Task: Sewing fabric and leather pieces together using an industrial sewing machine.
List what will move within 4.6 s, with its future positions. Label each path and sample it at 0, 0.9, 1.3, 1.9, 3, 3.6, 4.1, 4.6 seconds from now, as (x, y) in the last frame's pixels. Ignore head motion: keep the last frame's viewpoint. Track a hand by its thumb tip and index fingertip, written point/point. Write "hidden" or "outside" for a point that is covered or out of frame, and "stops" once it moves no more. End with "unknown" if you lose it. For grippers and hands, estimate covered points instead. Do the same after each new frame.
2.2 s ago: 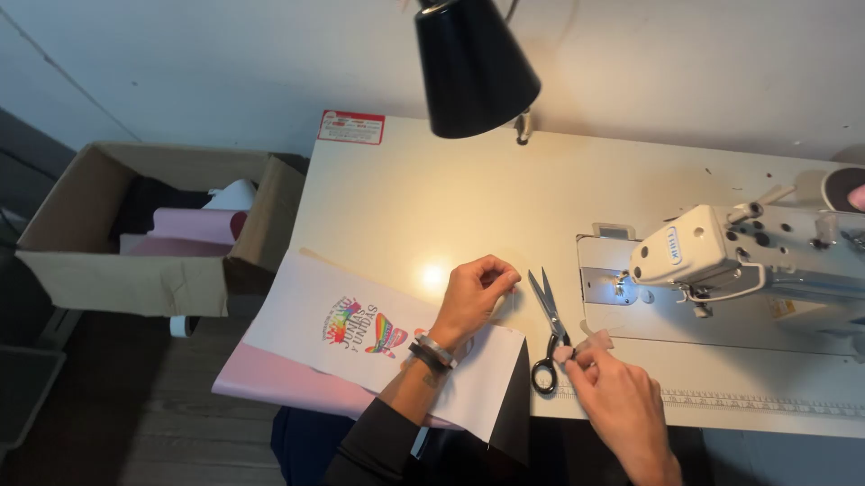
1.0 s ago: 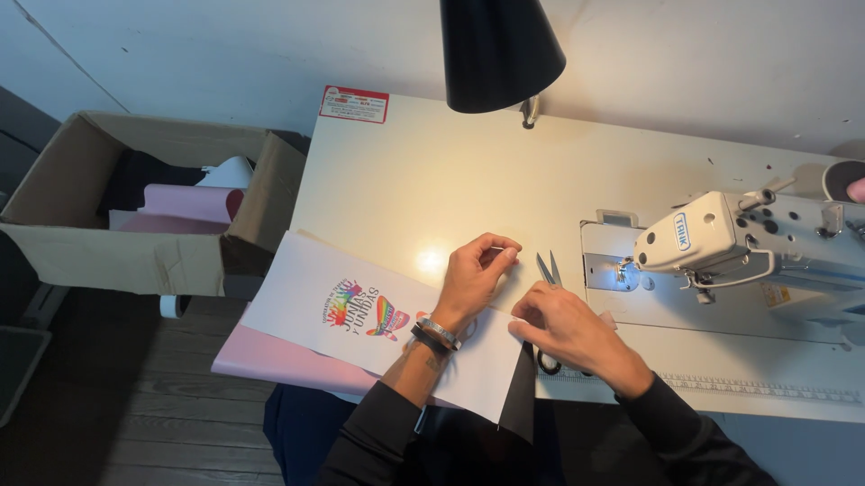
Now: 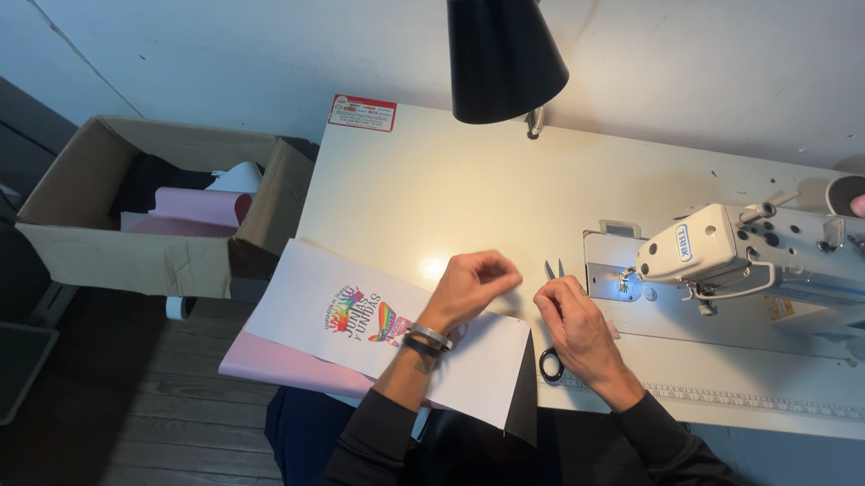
black-handled scissors: (557, 328) (557, 328) (557, 328) (557, 328) (557, 328) (595, 314) (719, 385) (593, 301)
white printed fabric with black panel: (399, 331) (399, 331) (399, 331) (399, 331) (393, 346) (395, 336) (398, 347) (411, 348)
left hand: (514, 275)/(515, 272) (516, 309)/(518, 299) (452, 232)/(451, 235) (438, 227)/(437, 240) (515, 322)/(512, 319) (516, 314)/(513, 309) (517, 313)/(512, 309) (528, 303)/(520, 303)
right hand: (541, 300)/(542, 299) (564, 288)/(568, 284) (563, 315)/(572, 304) (516, 328)/(511, 323) (584, 364)/(598, 361) (575, 373)/(595, 364) (736, 473)/(749, 435) (630, 403)/(653, 380)

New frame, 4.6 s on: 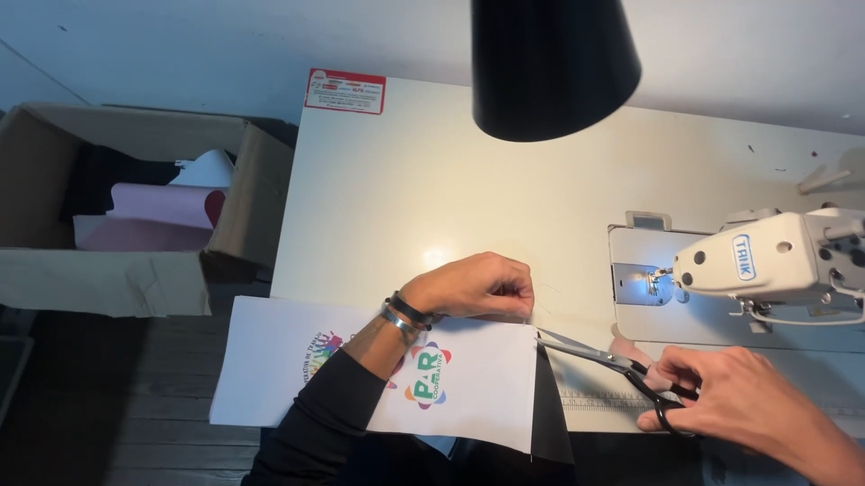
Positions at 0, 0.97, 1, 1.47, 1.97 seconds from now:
black-handled scissors: (622, 366) (594, 346) (595, 345) (584, 344) (668, 342)
left hand: (529, 316)/(520, 314) (533, 315)/(521, 316) (534, 316)/(521, 317) (534, 319)/(523, 319) (403, 182)/(405, 184)
right hand: (646, 429)/(672, 397) (613, 387)/(629, 350) (612, 386)/(627, 347) (601, 385)/(613, 341) (671, 397)/(701, 387)

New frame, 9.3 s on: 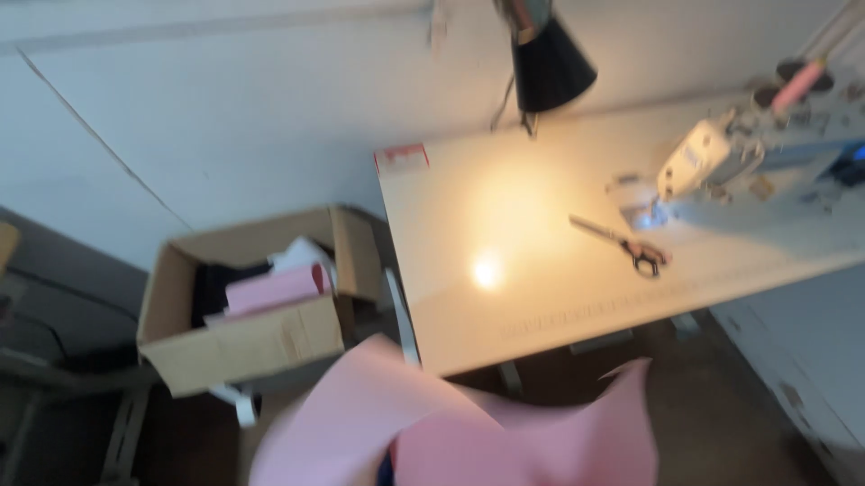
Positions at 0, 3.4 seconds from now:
pink leather sheet: (459, 432) (523, 252)
left hand: outside/(380, 429) (313, 452)/(321, 442)

